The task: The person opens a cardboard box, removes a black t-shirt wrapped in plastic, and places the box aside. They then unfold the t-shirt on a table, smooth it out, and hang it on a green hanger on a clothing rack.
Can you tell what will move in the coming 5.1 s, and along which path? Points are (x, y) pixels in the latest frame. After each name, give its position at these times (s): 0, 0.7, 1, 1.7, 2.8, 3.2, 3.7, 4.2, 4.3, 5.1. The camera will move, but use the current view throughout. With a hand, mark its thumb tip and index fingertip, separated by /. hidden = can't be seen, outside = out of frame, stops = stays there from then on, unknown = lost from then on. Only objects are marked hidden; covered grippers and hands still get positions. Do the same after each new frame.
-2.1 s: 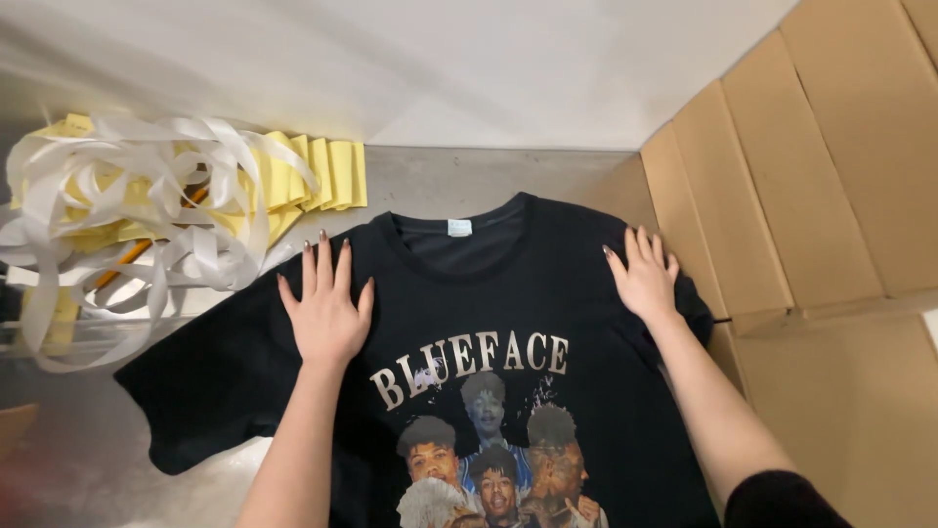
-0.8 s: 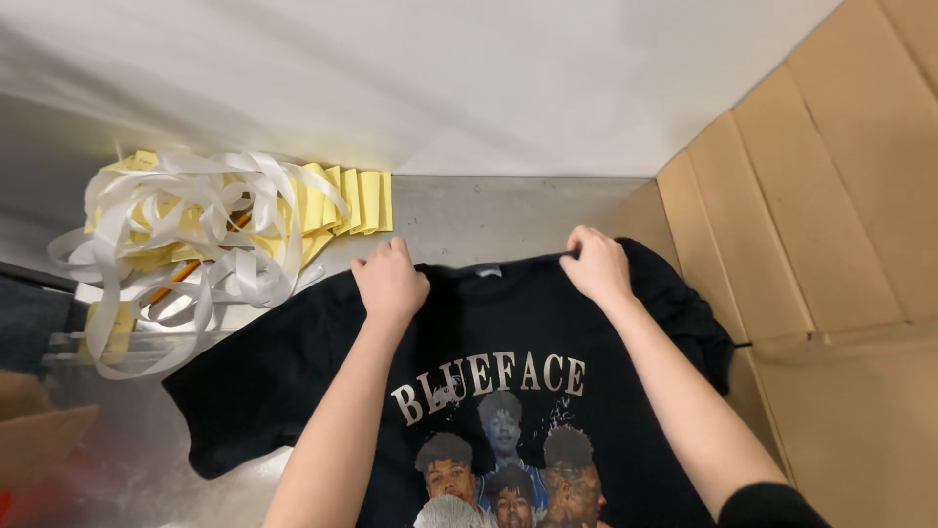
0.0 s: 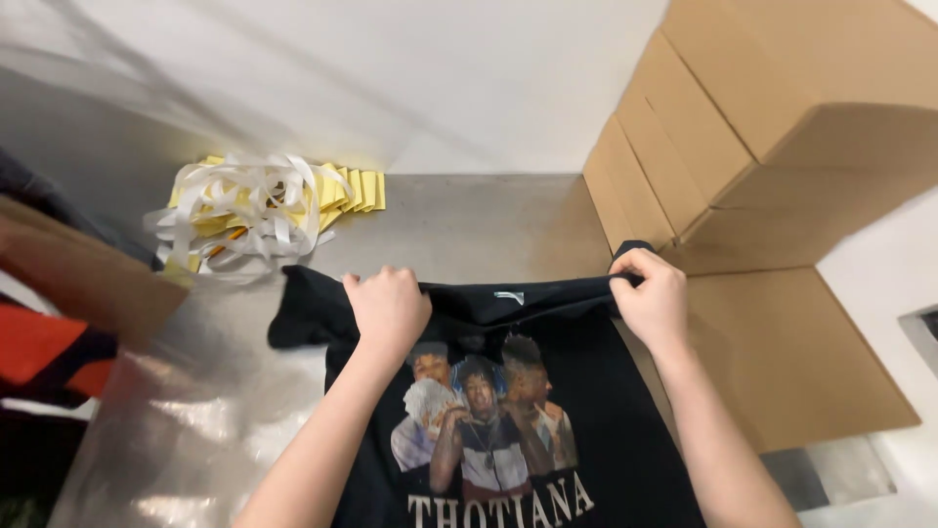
black printed t-shirt: (491, 403) outside outside hidden hidden hidden hidden hidden hidden hidden
left hand: (406, 291)/(406, 295) outside outside unknown
right hand: (618, 278)/(612, 276) outside outside unknown

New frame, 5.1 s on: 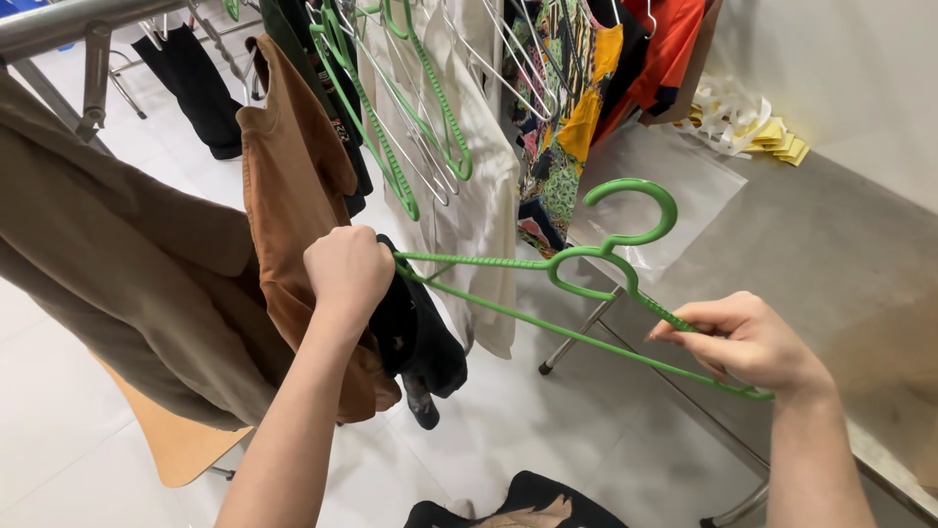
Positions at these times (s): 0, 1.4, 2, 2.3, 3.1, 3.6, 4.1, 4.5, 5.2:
black printed t-shirt: (415, 337) (435, 338) (434, 320) (433, 328) (435, 350) (463, 352) (489, 358) (506, 364) (536, 363)
green plastic hanger: (583, 286) (499, 297) (513, 271) (499, 262) (452, 273) (440, 287) (503, 292) (506, 294) (582, 282)
left hand: (364, 255)/(362, 269) (457, 262)/(440, 271) (477, 262)/(484, 192) (471, 265)/(466, 252) (429, 288)/(427, 281) (415, 303)/(411, 296) (478, 315)/(476, 311) (481, 310)/(478, 306) (414, 290)/(411, 283)
right hand: (681, 338)/(656, 337) (548, 340)/(539, 343) (567, 327)/(559, 328) (650, 261)/(606, 285) (570, 306)/(562, 303) (603, 300)/(593, 302) (551, 310)/(565, 326) (584, 304)/(585, 275) (677, 320)/(674, 334)

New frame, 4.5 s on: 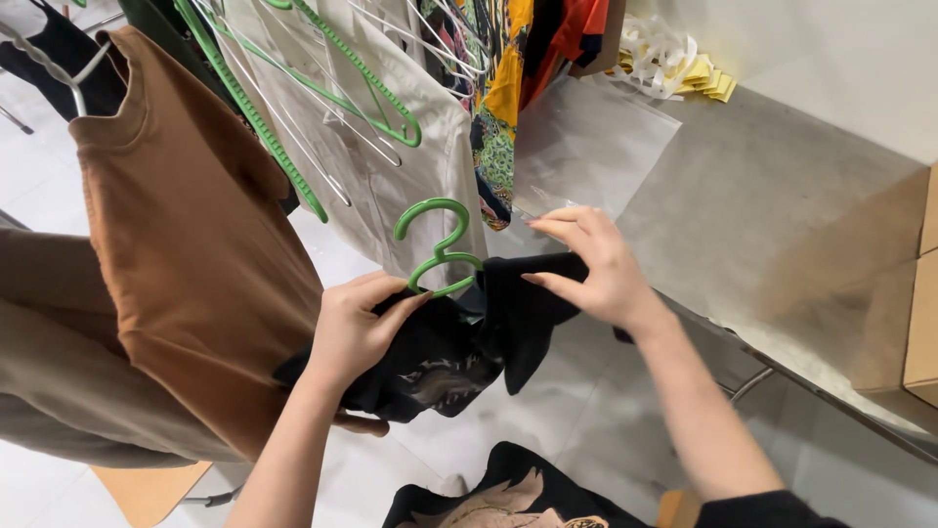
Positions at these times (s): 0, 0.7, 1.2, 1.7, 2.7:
black printed t-shirt: (462, 345) (493, 338) (442, 326) (383, 291) (280, 263)
green plastic hanger: (447, 274) (525, 249) (444, 210) (236, 84) (130, 41)
left hand: (423, 294)/(420, 291) (347, 285)/(344, 278) (260, 231)/(251, 212) (215, 227)/(199, 202) (277, 232)/(274, 220)
right hand: (531, 271)/(528, 241) (626, 271)/(626, 286) (552, 293)/(527, 295) (341, 181)/(348, 203) (256, 153)/(279, 169)

